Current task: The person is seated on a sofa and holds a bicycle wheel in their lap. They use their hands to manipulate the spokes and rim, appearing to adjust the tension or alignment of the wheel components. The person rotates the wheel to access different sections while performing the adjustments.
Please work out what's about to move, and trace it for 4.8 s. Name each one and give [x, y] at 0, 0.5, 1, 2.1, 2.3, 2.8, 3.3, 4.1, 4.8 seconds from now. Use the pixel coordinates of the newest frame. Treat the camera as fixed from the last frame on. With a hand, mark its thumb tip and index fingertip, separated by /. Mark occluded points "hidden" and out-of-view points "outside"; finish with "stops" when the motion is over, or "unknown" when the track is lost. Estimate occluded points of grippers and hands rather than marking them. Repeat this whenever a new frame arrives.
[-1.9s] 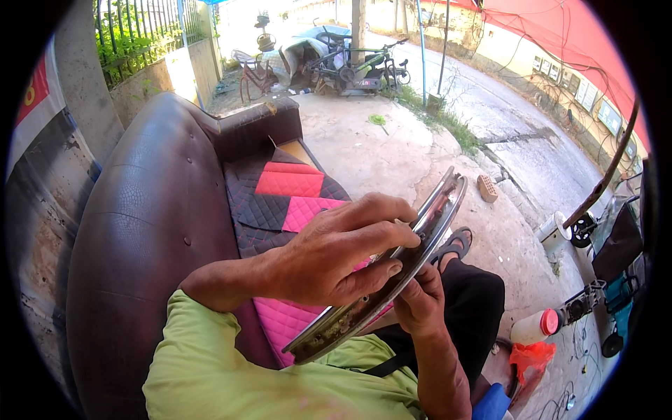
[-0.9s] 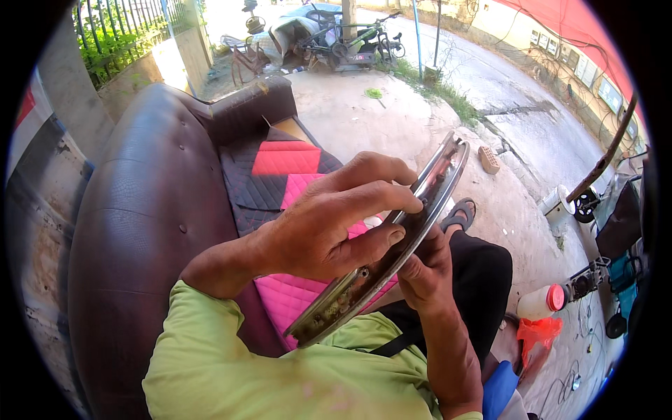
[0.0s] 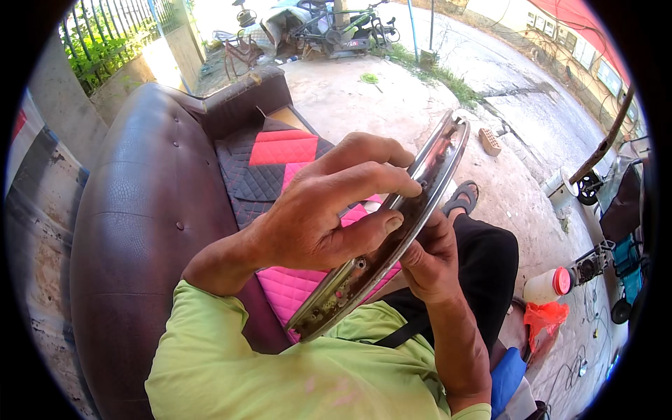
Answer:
spoked metal bicycle wheel: [385, 244] [386, 240] [383, 223] [381, 226] [380, 229] [388, 233] [388, 223] [391, 224] [381, 225]
left hand: [386, 216]/[413, 188] [388, 214]/[416, 182] [401, 167]/[421, 153] [447, 107]/[444, 110] [354, 150]/[353, 151] [301, 231]/[301, 230] [310, 227]/[308, 227] [311, 217]/[311, 216] [363, 173]/[372, 157]
right hand: [405, 243]/[395, 201] [424, 232]/[416, 198] [388, 259]/[389, 244] [419, 216]/[415, 212] [418, 221]/[417, 216] [422, 224]/[421, 220] [416, 229]/[415, 223] [404, 232]/[405, 224] [412, 226]/[410, 222]

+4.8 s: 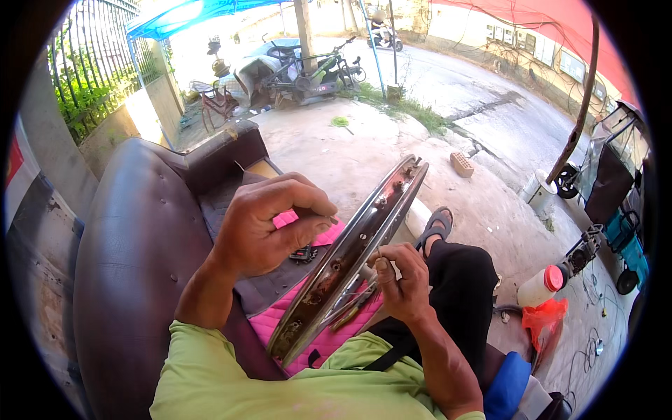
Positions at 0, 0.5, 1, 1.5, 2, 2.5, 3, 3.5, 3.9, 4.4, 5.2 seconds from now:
spoked metal bicycle wheel: [350, 262] [350, 261] [356, 262] [358, 265] [346, 267] [344, 266] [340, 269] [338, 269] [338, 268] [343, 257] [322, 239]
left hand: [322, 222]/[326, 208] [351, 230]/[360, 220] [338, 224]/[353, 217] [352, 239]/[365, 233] [346, 240]/[357, 231] [346, 239]/[355, 231] [342, 243]/[352, 238] [336, 244]/[349, 242] [338, 242]/[352, 235] [335, 227]/[340, 214] [296, 183]/[303, 180]
right hand: [377, 260]/[376, 256] [379, 258]/[376, 257] [376, 258]/[374, 255] [372, 262]/[373, 255] [371, 262]/[368, 258] [371, 260]/[368, 259] [368, 262]/[366, 259] [369, 262]/[367, 258] [369, 260]/[366, 258] [359, 253]/[357, 249] [317, 204]/[308, 208]

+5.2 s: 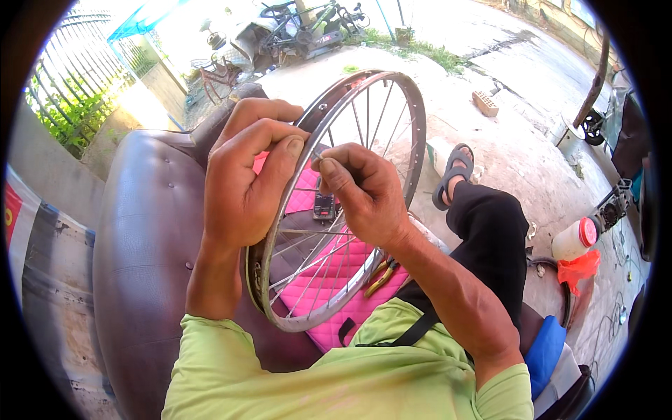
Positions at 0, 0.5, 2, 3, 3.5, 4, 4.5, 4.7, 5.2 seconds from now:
spoked metal bicycle wheel: [338, 206] [329, 204] [328, 203] [327, 202] stops
left hand: [293, 140]/[302, 136] [284, 132]/[297, 133] [282, 135]/[307, 113] [281, 135]/[308, 112] [276, 148]/[303, 114] [277, 146]/[303, 122] stops
right hand: [327, 163]/[318, 168] [329, 150]/[318, 151] [376, 173]/[364, 188] [336, 182]/[333, 180] [308, 169]/[306, 173] [304, 159]/[297, 160] [306, 160]/[295, 157] stops

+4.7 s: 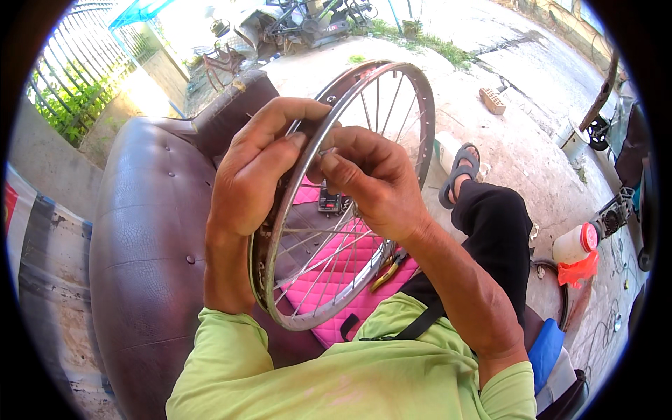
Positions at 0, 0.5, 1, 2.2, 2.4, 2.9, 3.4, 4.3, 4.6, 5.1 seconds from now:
spoked metal bicycle wheel: [344, 197] [344, 198] [347, 198] [347, 198] [348, 198] [347, 199] [344, 198] [319, 178] stops
left hand: [292, 137]/[322, 114] [295, 138]/[325, 113] [300, 137]/[327, 112] [301, 133]/[326, 98] [303, 134]/[329, 101] [305, 127]/[322, 91] [301, 124]/[319, 96] [272, 121]/[291, 94] stops
right hand: [327, 158]/[311, 150] [326, 158]/[310, 150] [331, 159]/[314, 153] [324, 155]/[314, 152] [326, 154]/[317, 150] [330, 155]/[316, 160] [355, 175]/[348, 191] [301, 153]/[298, 156] [300, 146]/[293, 142] [303, 147]/[292, 139]

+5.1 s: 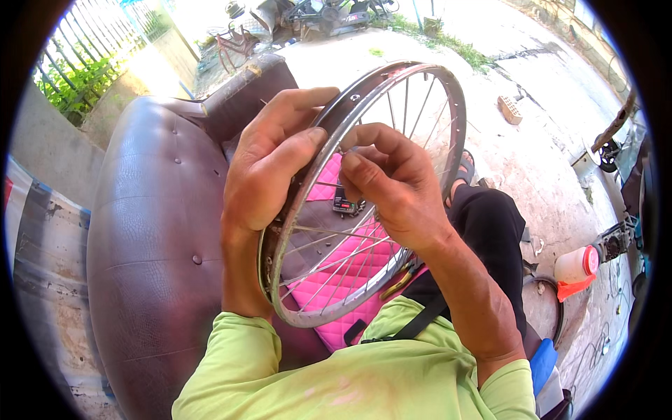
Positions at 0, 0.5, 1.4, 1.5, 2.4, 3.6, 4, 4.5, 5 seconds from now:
right hand: [349, 158]/[335, 146] [341, 158]/[327, 144] [343, 150]/[330, 145] [343, 150]/[330, 145] [344, 145]/[331, 144] [341, 146]/[333, 156] [343, 149]/[329, 151] [337, 154]/[333, 150] [360, 166]/[351, 156]

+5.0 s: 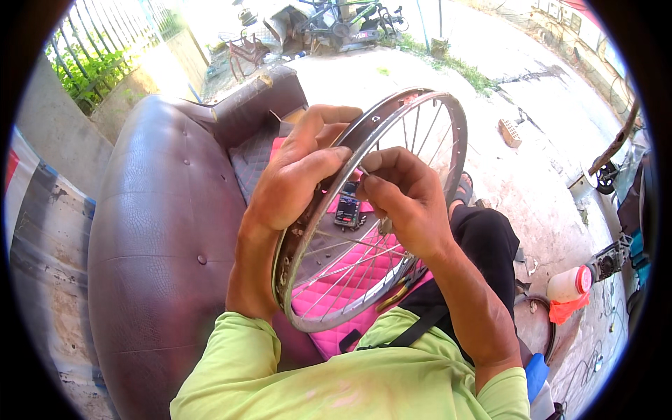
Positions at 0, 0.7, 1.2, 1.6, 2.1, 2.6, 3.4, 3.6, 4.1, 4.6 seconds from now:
spoked metal bicycle wheel: [370, 212] [366, 207] [354, 204] [358, 223] [399, 239] [406, 238] [363, 224] [358, 226] [361, 230] [362, 233]
left hand: [342, 150]/[359, 117] [335, 140]/[353, 114] [294, 123]/[332, 117] [347, 178]/[349, 159] [410, 204]/[419, 191] [413, 203]/[425, 196] [292, 171]/[315, 153] [251, 166]/[284, 150] [296, 191]/[309, 173] [307, 193]/[316, 185]
right hand: [370, 179]/[362, 170] [371, 175]/[365, 185] [369, 187]/[363, 195] [384, 197]/[374, 201] [437, 203]/[430, 194] [485, 201]/[458, 204] [372, 174]/[367, 182] [347, 185]/[341, 188] [351, 194]/[321, 189] [350, 203]/[325, 202]

